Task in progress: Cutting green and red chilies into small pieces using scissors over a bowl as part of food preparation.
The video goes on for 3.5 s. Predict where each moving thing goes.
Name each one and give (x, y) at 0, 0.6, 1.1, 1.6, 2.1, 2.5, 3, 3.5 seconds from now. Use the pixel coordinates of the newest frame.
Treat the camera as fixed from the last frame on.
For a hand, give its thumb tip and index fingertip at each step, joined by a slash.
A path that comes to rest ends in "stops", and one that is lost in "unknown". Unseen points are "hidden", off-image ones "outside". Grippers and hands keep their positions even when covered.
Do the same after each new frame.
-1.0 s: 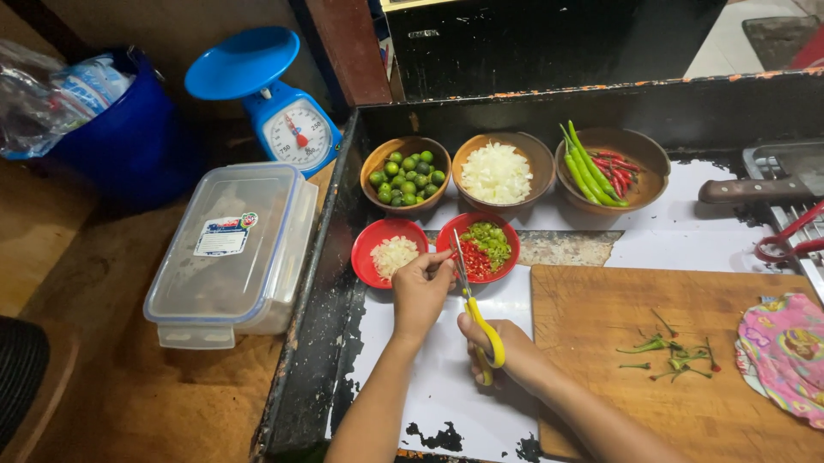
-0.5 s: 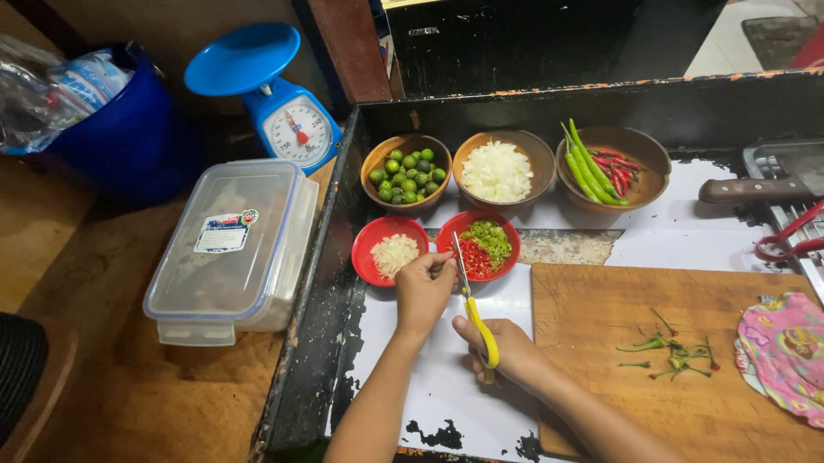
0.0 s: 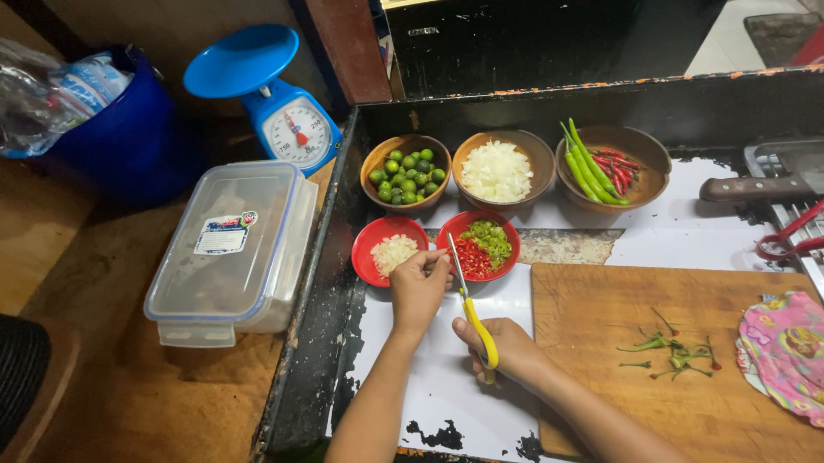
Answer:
small red chili: (445, 255) (449, 256) (446, 256) (447, 253) (447, 254) (447, 252) (447, 254) (420, 237)
left hand: (445, 258)/(450, 252) (451, 260)/(455, 252) (447, 258)/(452, 253) (446, 258)/(452, 251) (445, 257)/(451, 254) (445, 256)/(449, 254) (447, 257)/(450, 258) (426, 239)/(425, 254)

